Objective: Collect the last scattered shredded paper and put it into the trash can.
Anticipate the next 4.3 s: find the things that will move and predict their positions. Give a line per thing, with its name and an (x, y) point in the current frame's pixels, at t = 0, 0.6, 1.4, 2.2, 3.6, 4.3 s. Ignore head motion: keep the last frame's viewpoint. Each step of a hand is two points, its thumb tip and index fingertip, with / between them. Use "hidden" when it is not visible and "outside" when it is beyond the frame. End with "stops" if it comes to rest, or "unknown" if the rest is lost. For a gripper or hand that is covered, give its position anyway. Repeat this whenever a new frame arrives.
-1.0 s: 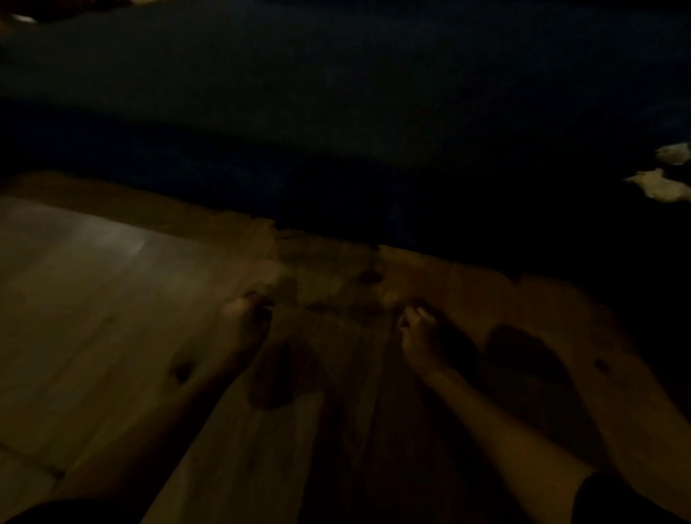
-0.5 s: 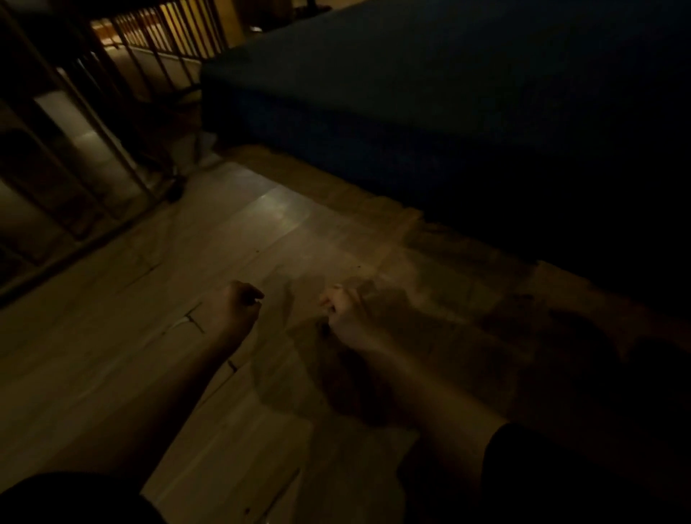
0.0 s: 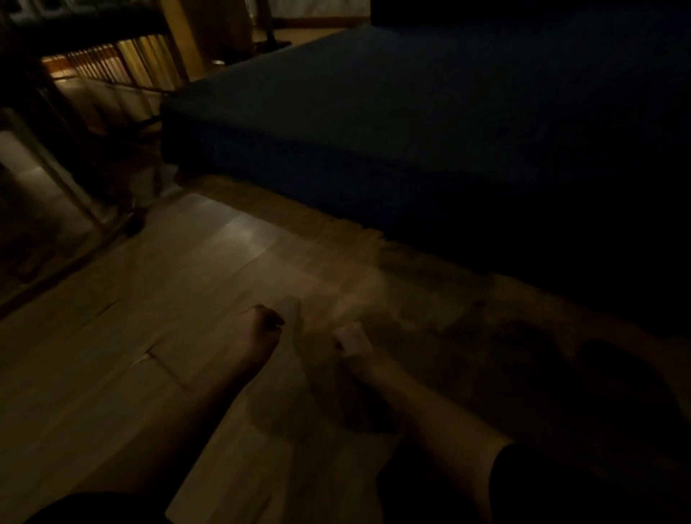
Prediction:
left hand: (273, 331)/(284, 330) outside outside outside unknown
right hand: (333, 345)/(335, 331) outside outside outside unknown

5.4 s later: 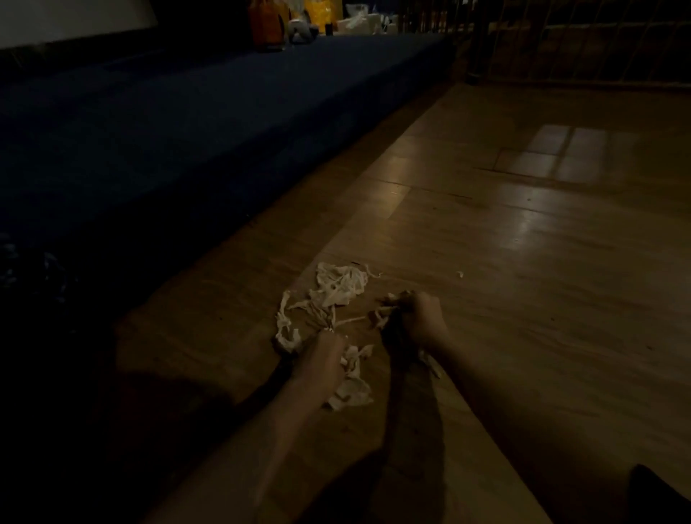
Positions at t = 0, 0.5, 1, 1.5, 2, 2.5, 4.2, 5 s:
large bunch of shredded white paper: (348, 376) (334, 395) outside outside hidden hidden hidden hidden
small bunch of paper shreds: (388, 312) (402, 381) (155, 271) outside hidden hidden hidden hidden
crumpled torn white tissue: (340, 283) (340, 283) (340, 283) (340, 283) (340, 283) (343, 297) (308, 392) (46, 235)
left hand: (339, 355)/(348, 341) (328, 365)/(338, 338) (22, 171)/(38, 152) outside (98, 198)/(131, 190) (336, 322)/(360, 283) (305, 388)/(306, 361) outside
right hand: (405, 312)/(396, 308) (403, 385)/(404, 373) (223, 279)/(202, 268) outside (217, 231)/(216, 222) (454, 287)/(449, 270) (335, 303)/(336, 292) (48, 200)/(25, 193)

